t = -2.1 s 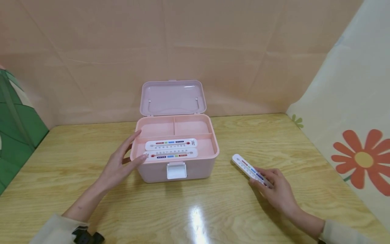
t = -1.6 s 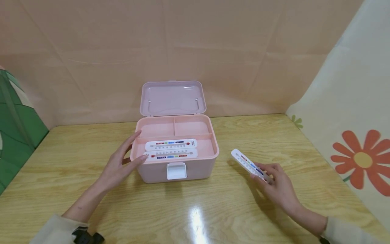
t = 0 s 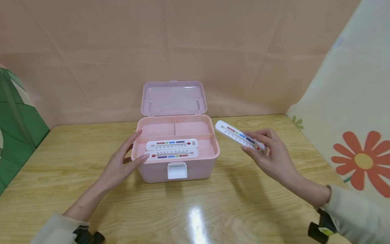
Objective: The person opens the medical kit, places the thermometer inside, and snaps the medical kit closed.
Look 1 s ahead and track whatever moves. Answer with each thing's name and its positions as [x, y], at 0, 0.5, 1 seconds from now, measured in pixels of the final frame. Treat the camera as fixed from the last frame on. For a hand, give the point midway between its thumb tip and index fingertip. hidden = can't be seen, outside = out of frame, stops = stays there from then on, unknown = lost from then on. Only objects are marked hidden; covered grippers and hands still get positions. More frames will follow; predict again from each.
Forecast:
white thermometer: [241, 137] [230, 134] [218, 134]
right hand: [251, 141] [241, 139] [231, 138]

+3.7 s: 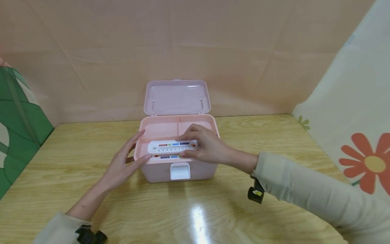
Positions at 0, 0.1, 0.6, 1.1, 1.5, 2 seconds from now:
right hand: [186, 148] [186, 148] [187, 146] [192, 143] [198, 138] [205, 130]

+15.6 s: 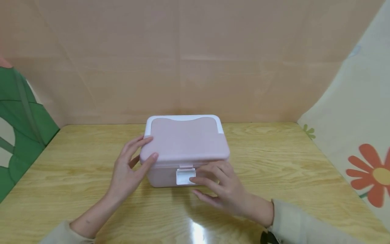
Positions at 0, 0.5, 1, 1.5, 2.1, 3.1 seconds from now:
right hand: [199, 187] [197, 183] [198, 179] [199, 174] [195, 171] [194, 172]

